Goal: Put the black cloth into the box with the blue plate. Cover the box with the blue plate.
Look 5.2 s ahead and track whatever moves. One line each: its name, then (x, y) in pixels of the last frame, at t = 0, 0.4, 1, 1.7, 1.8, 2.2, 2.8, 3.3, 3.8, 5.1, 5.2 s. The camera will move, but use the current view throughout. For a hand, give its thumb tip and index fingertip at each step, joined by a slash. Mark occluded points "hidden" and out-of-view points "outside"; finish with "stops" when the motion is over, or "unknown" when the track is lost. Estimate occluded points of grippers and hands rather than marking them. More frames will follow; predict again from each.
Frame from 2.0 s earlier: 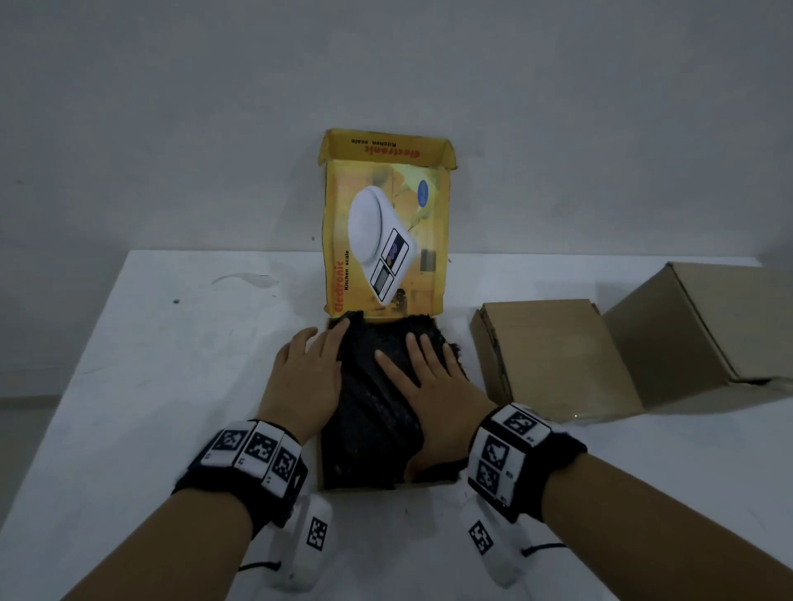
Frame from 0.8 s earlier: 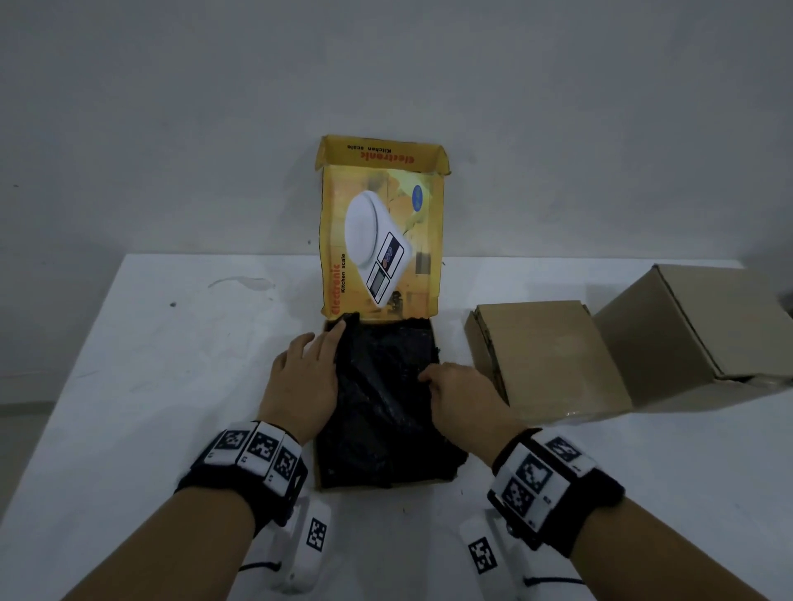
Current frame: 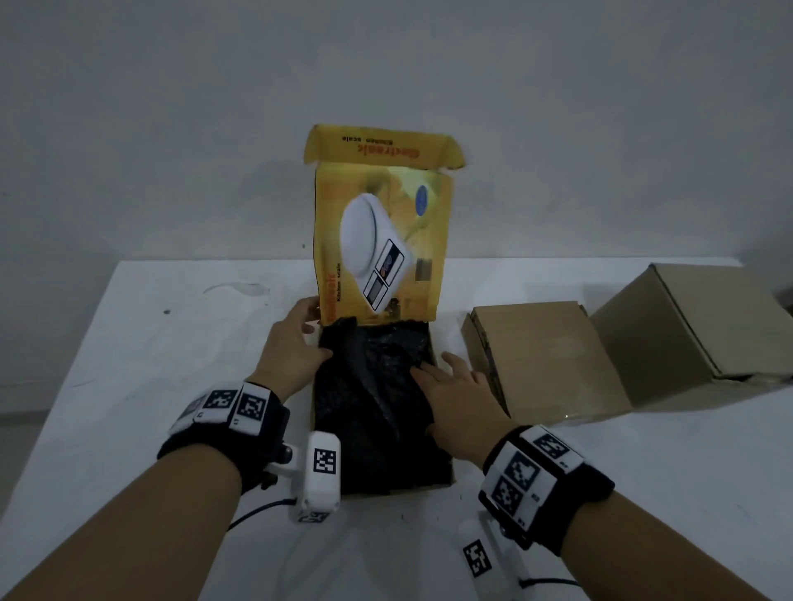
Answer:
flat cardboard box with yellow printed inside: (380, 353) (382, 377) (383, 370) (380, 406) (381, 407) (384, 416) (385, 428) stops
left hand: (330, 349)/(326, 298) (310, 337)/(324, 326) (319, 294)/(336, 316) (342, 349)/(329, 329) (342, 353)/(328, 330) (348, 382)/(329, 343) (347, 421)/(326, 361) (362, 440)/(328, 364) (386, 458)/(345, 366) (407, 459)/(358, 353) (406, 459)/(358, 352)
right hand: (424, 419)/(410, 357) (420, 422)/(419, 366) (447, 310)/(425, 315) (418, 354)/(427, 357) (425, 363)/(427, 366) (428, 398)/(436, 391) (431, 434)/(440, 415) (435, 438)/(440, 423) (448, 467)/(458, 469) (449, 521)/(456, 502) (447, 522)/(458, 496)

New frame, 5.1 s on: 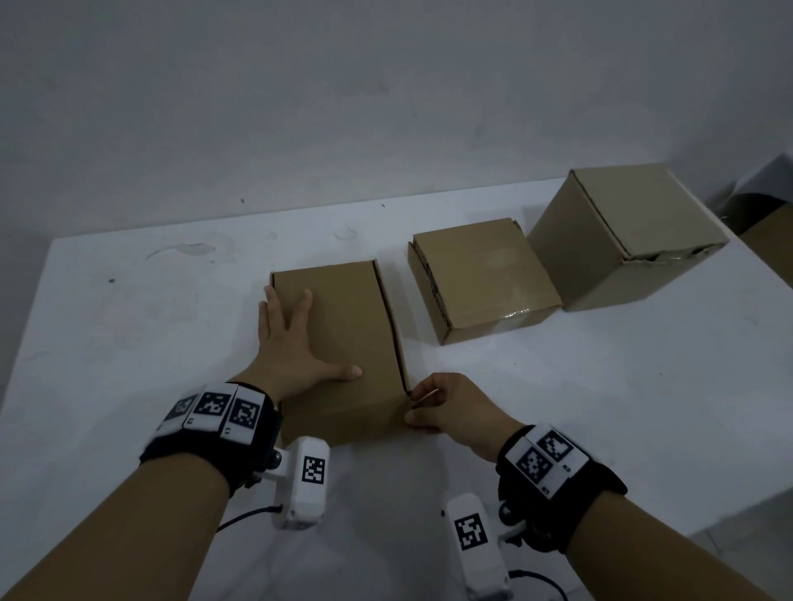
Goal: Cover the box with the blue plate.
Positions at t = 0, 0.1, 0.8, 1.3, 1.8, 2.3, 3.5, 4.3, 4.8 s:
flat cardboard box with yellow printed inside: (341, 351) (340, 351) (340, 350) (340, 351) (337, 344) (330, 328) stops
left hand: (361, 373)/(306, 289) (361, 373)/(306, 289) (360, 374)/(306, 289) (360, 374)/(305, 288) (360, 375)/(305, 288) (250, 355)/(261, 358) (271, 419)/(277, 416) (292, 418)/(282, 315) (302, 329)/(268, 293)
right hand: (405, 420)/(410, 403) (404, 421)/(412, 399) (400, 419)/(409, 390) (400, 418)/(408, 386) (402, 401)/(383, 335) (347, 405)/(326, 334) (346, 406)/(327, 333) (350, 408)/(327, 335) (364, 393)/(381, 306)

